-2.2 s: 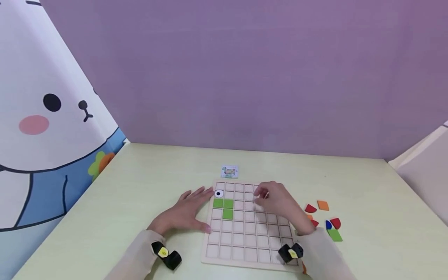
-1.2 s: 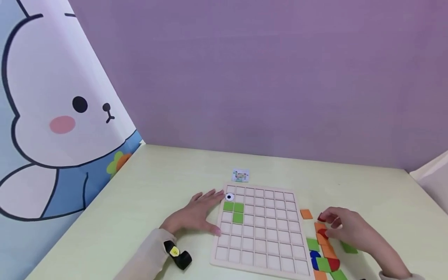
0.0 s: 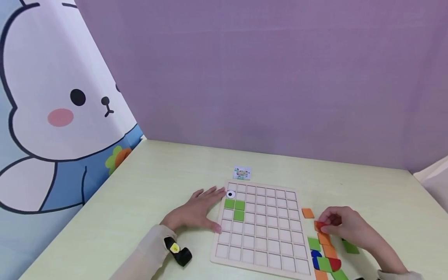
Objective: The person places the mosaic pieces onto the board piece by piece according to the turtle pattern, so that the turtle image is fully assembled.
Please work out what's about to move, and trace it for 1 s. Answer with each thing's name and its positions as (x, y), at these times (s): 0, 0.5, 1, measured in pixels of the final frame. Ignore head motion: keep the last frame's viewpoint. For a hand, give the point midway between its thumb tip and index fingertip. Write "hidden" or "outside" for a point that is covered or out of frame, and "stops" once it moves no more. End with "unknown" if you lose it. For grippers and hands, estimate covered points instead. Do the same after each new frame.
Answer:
red quarter-circle tile: (321, 226) (311, 214) (286, 205)
right hand: (319, 228) (308, 216) (284, 206)

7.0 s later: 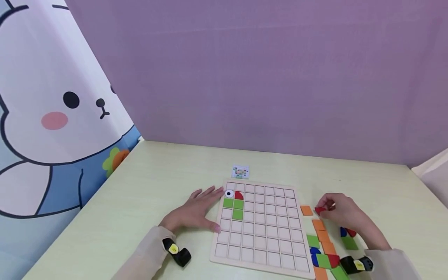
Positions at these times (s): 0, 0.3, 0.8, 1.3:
red quarter-circle tile: (320, 210) (319, 209) (304, 205) (284, 203)
right hand: (318, 212) (317, 211) (301, 207) (282, 205)

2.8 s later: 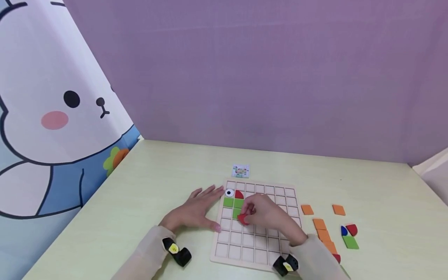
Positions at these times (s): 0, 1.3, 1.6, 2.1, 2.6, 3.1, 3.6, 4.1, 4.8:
right hand: (240, 219) (234, 227) (234, 227) (235, 225) (250, 218) (273, 211) (300, 211) (334, 215) (349, 229)

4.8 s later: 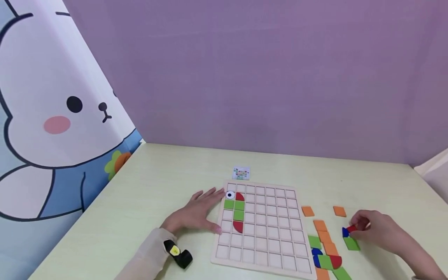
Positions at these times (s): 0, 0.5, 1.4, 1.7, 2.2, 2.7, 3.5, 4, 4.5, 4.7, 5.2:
red quarter-circle tile: (352, 229) (339, 222) (322, 219) (321, 217) (315, 209) (295, 202) (271, 199) (260, 200) (252, 205) stops
right hand: (349, 230) (337, 225) (320, 222) (322, 221) (316, 211) (294, 202) (271, 197) (259, 197) (250, 202) stops

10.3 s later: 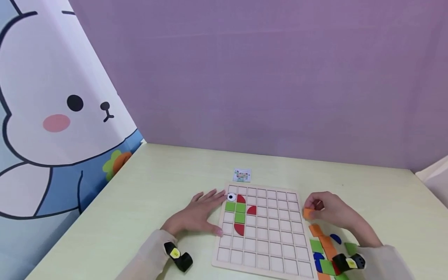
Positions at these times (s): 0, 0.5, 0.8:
orange square tile: (308, 213) (289, 210) (272, 211)
right hand: (305, 214) (286, 210) (272, 210)

